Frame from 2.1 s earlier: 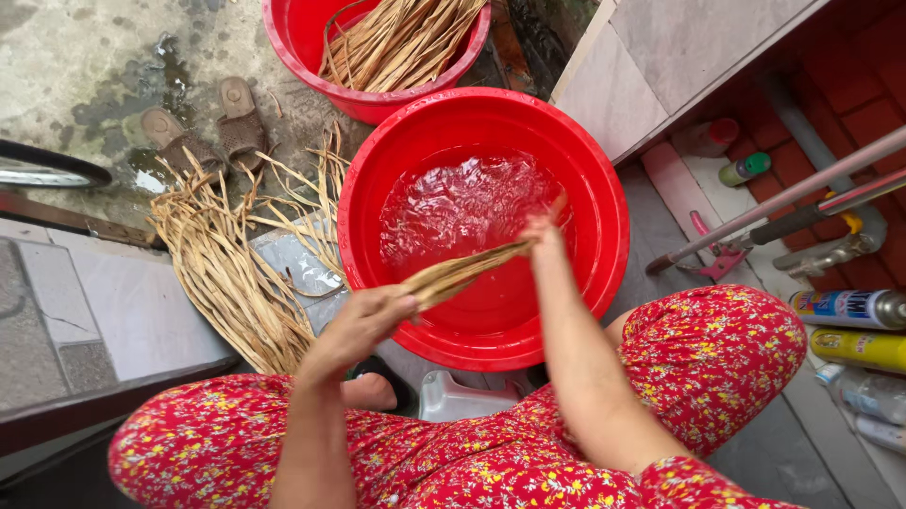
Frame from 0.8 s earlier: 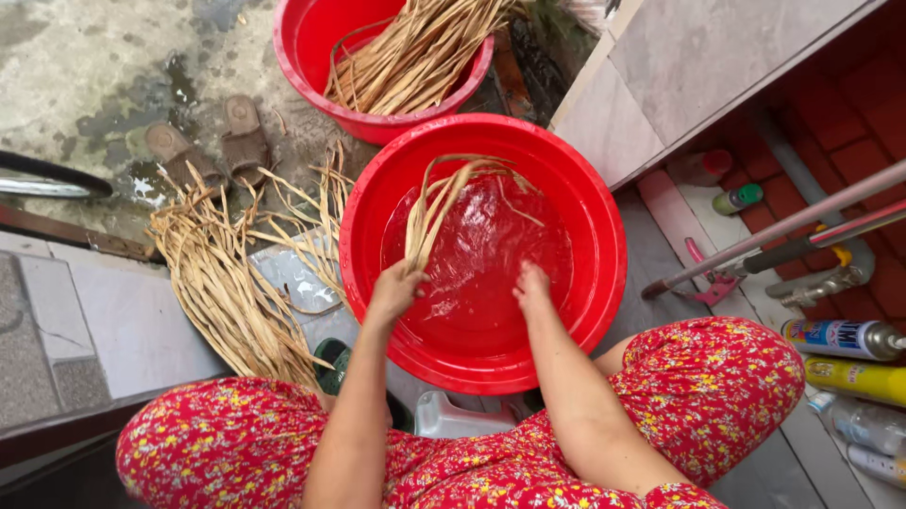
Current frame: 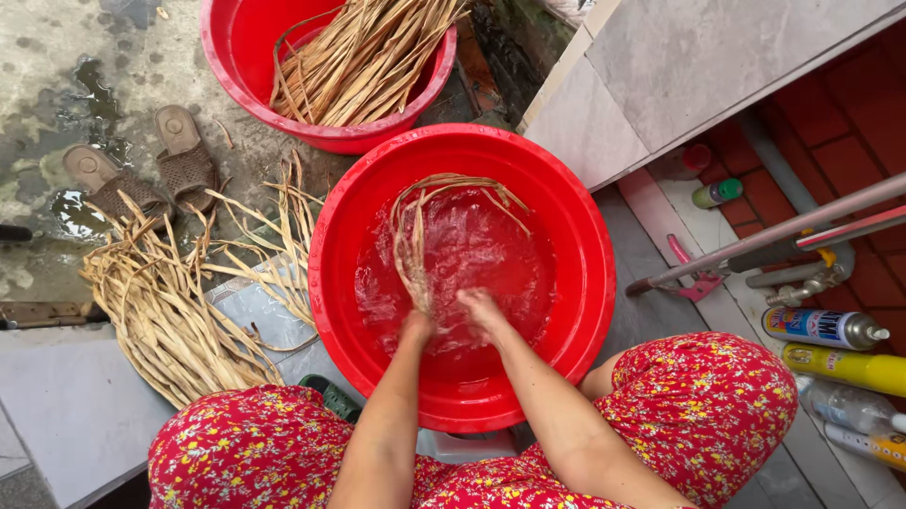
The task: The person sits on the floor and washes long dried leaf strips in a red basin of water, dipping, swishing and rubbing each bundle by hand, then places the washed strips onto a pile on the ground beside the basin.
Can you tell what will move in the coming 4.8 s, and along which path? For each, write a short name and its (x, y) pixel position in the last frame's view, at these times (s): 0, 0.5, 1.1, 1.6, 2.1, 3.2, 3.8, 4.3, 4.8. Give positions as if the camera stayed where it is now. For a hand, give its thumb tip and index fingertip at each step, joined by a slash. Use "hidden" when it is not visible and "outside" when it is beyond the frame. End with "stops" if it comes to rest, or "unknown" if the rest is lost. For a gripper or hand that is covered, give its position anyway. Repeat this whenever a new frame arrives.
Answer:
small bundle of dried leaf strips: (418, 212) (457, 252) (444, 241) (468, 262) (501, 291) (438, 248) (442, 267) hidden hidden
left hand: (432, 301)/(425, 302) (499, 335)/(494, 350) (437, 297)/(447, 318) (443, 331)/(451, 337) (459, 351)/(458, 373) (460, 326)/(458, 320) (438, 308)/(440, 317) (26, 370)/(47, 389) (120, 346)/(117, 361)
right hand: (452, 292)/(456, 287) (456, 273)/(451, 279) (412, 271)/(404, 281) (537, 220)/(500, 227) (530, 237)/(524, 239) (429, 301)/(438, 283) (495, 228)/(467, 242) (482, 260)/(475, 260) (474, 266)/(470, 266)

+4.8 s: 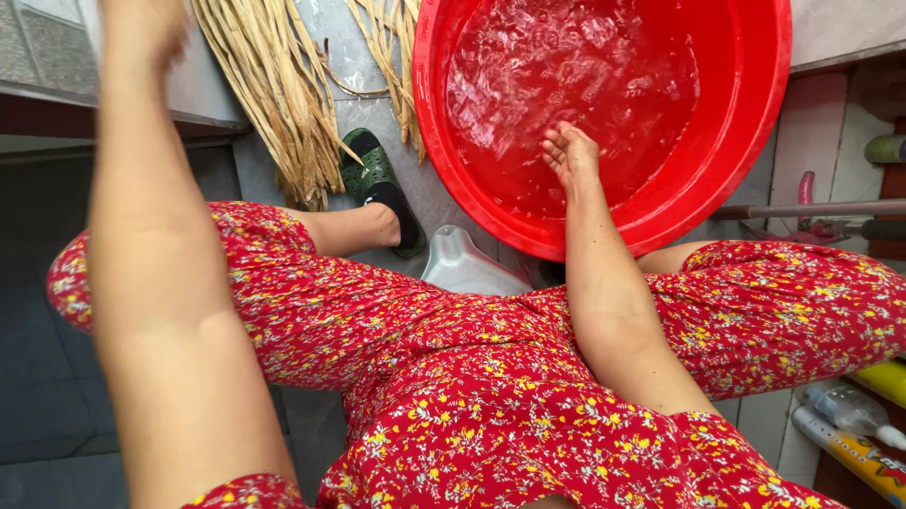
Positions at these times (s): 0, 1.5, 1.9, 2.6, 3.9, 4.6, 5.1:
large bundle of dried leaf strips: (392, 57) (392, 57) (378, 51) hidden (577, 116) (563, 130) (564, 101)
left hand: outside/(171, 18) (428, 69)/(382, 35) (390, 85)/(370, 71) unknown
right hand: (561, 114)/(555, 112) (558, 160)/(551, 156) (549, 146)/(541, 140) (549, 92)/(539, 82) (563, 164)/(563, 165) (506, 179)/(510, 184) (529, 152)/(535, 149)

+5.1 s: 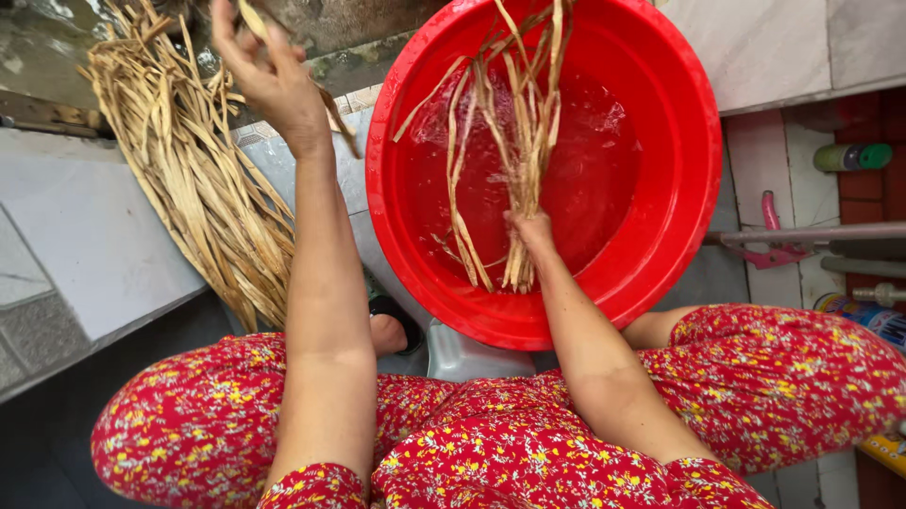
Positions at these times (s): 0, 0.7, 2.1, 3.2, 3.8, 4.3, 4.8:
large bundle of dried leaf strips: (524, 141) (533, 149) (505, 123) (511, 133) (496, 130) (512, 142) (512, 142)
single dried leaf strip: (300, 73) (438, 174) hidden hidden hidden hidden hidden
left hand: (281, 35)/(236, 11) (476, 181)/(439, 172) (486, 156)/(513, 168) (491, 227)/(470, 198) (464, 157)/(490, 166) (495, 178)/(476, 179) (484, 179)/(484, 191)
right hand: (502, 206)/(508, 201) (508, 178)/(501, 186) (479, 172)/(477, 160) (483, 174)/(468, 177) (466, 174)/(456, 175) (535, 179)/(515, 182) (507, 182)/(498, 192)

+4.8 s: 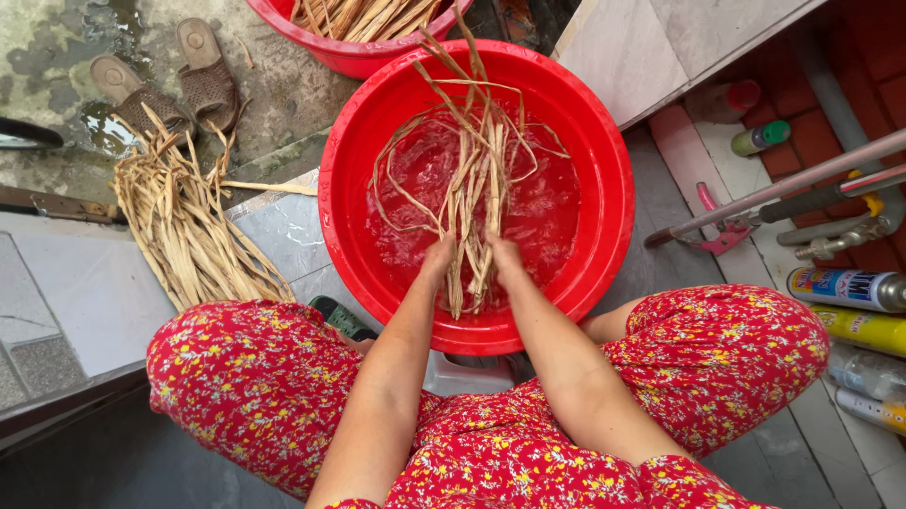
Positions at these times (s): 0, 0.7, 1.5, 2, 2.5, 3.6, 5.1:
large bundle of dried leaf strips: (476, 184) (459, 171) (488, 194) (457, 199) (463, 216) (494, 244) (478, 222)
left hand: (457, 220)/(462, 233) (431, 196)/(461, 209) (502, 287)/(491, 265) (435, 194)/(464, 207) (448, 195)/(462, 195) (510, 278)/(502, 258) (485, 186)/(495, 202)
right hand: (477, 219)/(472, 230) (439, 210)/(429, 223) (467, 215)/(485, 200) (435, 218)/(440, 215) (459, 197)/(473, 190) (477, 236)/(477, 234) (484, 175)/(467, 182)

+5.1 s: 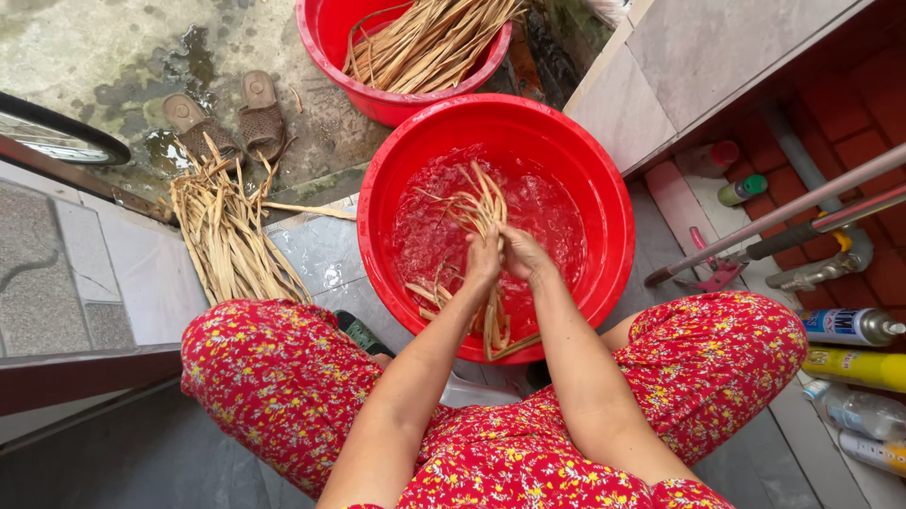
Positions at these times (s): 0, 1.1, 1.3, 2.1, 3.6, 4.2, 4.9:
large bundle of dried leaf strips: (487, 254) (505, 259) (511, 272) (479, 270) (486, 225) (486, 239) (473, 227)
left hand: (495, 221)/(503, 238) (509, 265)/(511, 274) (519, 268)/(521, 284) (491, 254)/(496, 272) (440, 188)/(420, 181) (477, 260)/(463, 263) (462, 254)/(468, 263)
right hand: (496, 211)/(479, 218) (523, 187)/(510, 188) (534, 188)/(520, 194) (465, 220)/(462, 224) (558, 206)/(545, 210) (492, 247)/(500, 240) (481, 245)/(476, 251)

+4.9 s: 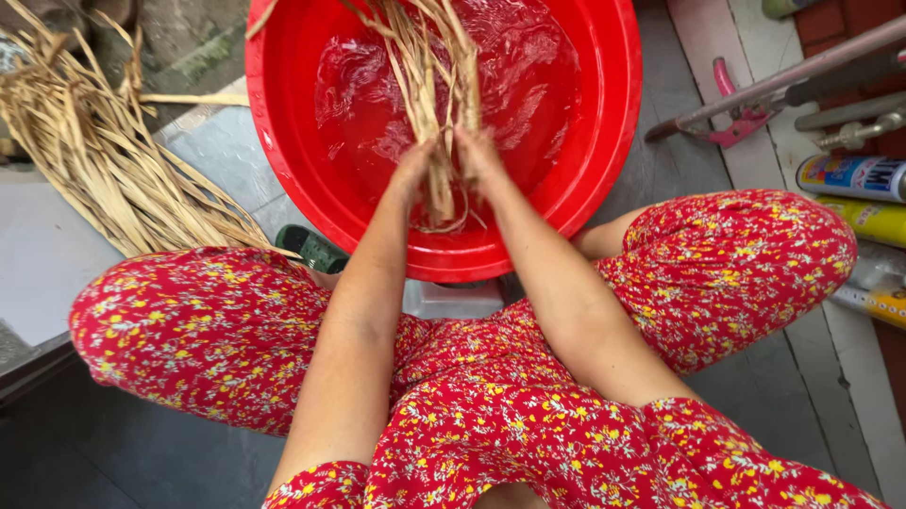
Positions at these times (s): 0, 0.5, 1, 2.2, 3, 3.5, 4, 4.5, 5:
large bundle of dried leaf strips: (439, 92) (454, 84) (440, 115) (436, 108) (441, 108) (440, 97) (446, 93) (433, 80) (416, 62)
left hand: (430, 128)/(439, 138) (450, 109)/(465, 103) (414, 119)/(414, 123) (438, 93)/(438, 102) (350, 50)/(361, 65) (428, 125)/(413, 131) (454, 147)/(453, 133) (422, 105)/(448, 115) (405, 95)/(435, 100)
right hand: (451, 116)/(446, 122) (459, 93)/(461, 78) (490, 95)/(496, 88) (467, 107)/(469, 61) unknown

